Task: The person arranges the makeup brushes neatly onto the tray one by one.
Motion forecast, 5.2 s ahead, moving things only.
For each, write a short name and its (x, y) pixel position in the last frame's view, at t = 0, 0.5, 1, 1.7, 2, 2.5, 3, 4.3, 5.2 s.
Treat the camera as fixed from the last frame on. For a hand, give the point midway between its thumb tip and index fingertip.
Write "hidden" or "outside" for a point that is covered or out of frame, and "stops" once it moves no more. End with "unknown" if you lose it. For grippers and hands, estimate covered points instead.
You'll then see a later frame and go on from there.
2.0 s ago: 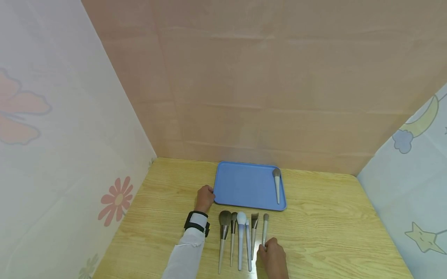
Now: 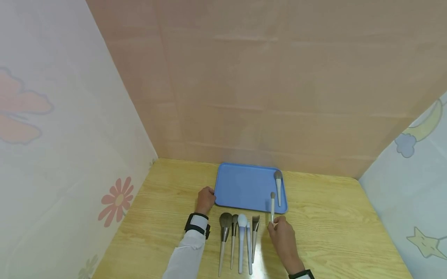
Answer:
small white makeup brush with gray tip: (272, 208) (274, 200) (274, 194) (275, 189) (274, 186) stops
right hand: (278, 226) (278, 217) (279, 209) (281, 203) (279, 200) (280, 196) (278, 194) (277, 198) (277, 198)

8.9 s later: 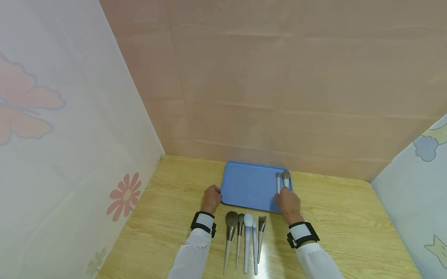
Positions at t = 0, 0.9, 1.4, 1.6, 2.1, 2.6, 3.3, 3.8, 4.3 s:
right hand: (285, 198) (284, 210) (285, 220) (283, 226) (279, 235) (273, 247) (266, 258) stops

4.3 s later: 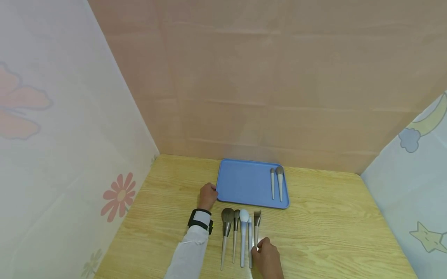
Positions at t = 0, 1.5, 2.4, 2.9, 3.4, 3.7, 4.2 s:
angled brown-bristle makeup brush: (256, 232) (257, 232) (263, 229) (265, 220) (264, 214) (263, 212) (266, 208)
right hand: (261, 252) (261, 254) (268, 249) (270, 239) (269, 232) (269, 230) (271, 225)

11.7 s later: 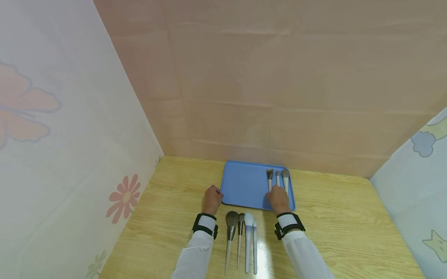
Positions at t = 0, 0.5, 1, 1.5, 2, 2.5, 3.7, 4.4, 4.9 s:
right hand: (275, 197) (274, 197) (274, 197) (274, 197) (274, 198) (274, 198) (277, 206) (274, 220) (271, 237)

